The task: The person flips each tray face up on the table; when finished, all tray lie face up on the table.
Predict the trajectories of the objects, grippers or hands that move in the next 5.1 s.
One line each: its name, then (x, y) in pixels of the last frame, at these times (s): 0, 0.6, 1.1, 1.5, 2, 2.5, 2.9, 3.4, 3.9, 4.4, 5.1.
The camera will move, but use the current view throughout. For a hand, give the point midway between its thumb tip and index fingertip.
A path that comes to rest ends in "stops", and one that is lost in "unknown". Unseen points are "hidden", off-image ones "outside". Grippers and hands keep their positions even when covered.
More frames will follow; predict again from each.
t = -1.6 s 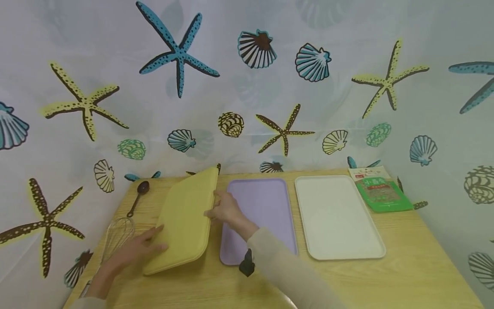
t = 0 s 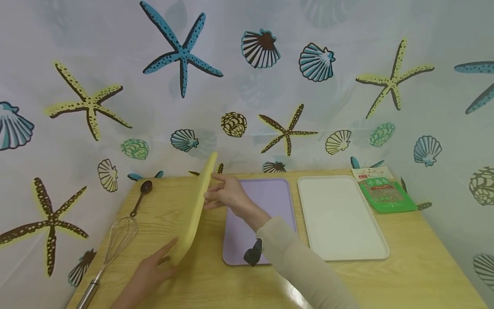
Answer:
yellow plastic tray: (193, 209) (195, 210) (191, 213) (189, 214) (184, 212) (175, 213) (173, 214) (170, 216) (172, 220) (175, 225) (176, 226)
left hand: (172, 244) (175, 225) (169, 218) (167, 218) (153, 218) (136, 221) (133, 221) (126, 221) (124, 223) (129, 216) (137, 211)
right hand: (200, 182) (194, 176) (184, 176) (188, 181) (199, 231) (200, 230) (203, 222) (202, 222) (200, 226) stops

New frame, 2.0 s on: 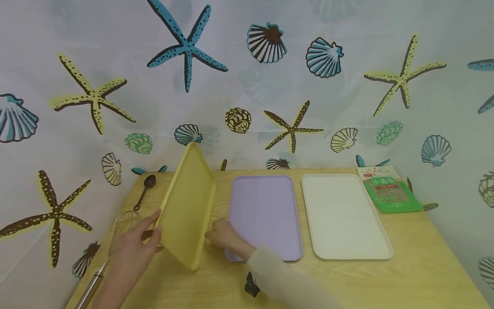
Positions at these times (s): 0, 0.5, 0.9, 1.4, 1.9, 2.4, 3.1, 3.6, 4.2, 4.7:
yellow plastic tray: (188, 208) (178, 208) (176, 209) (173, 211) (175, 215) (178, 220) (179, 221) (179, 219) (179, 218) hidden
left hand: (157, 213) (140, 216) (137, 216) (130, 215) (128, 217) (133, 211) (140, 206) stops
right hand: (201, 227) (203, 225) (205, 218) (205, 218) (203, 221) (207, 220) (206, 222) (207, 218) (208, 216) unknown

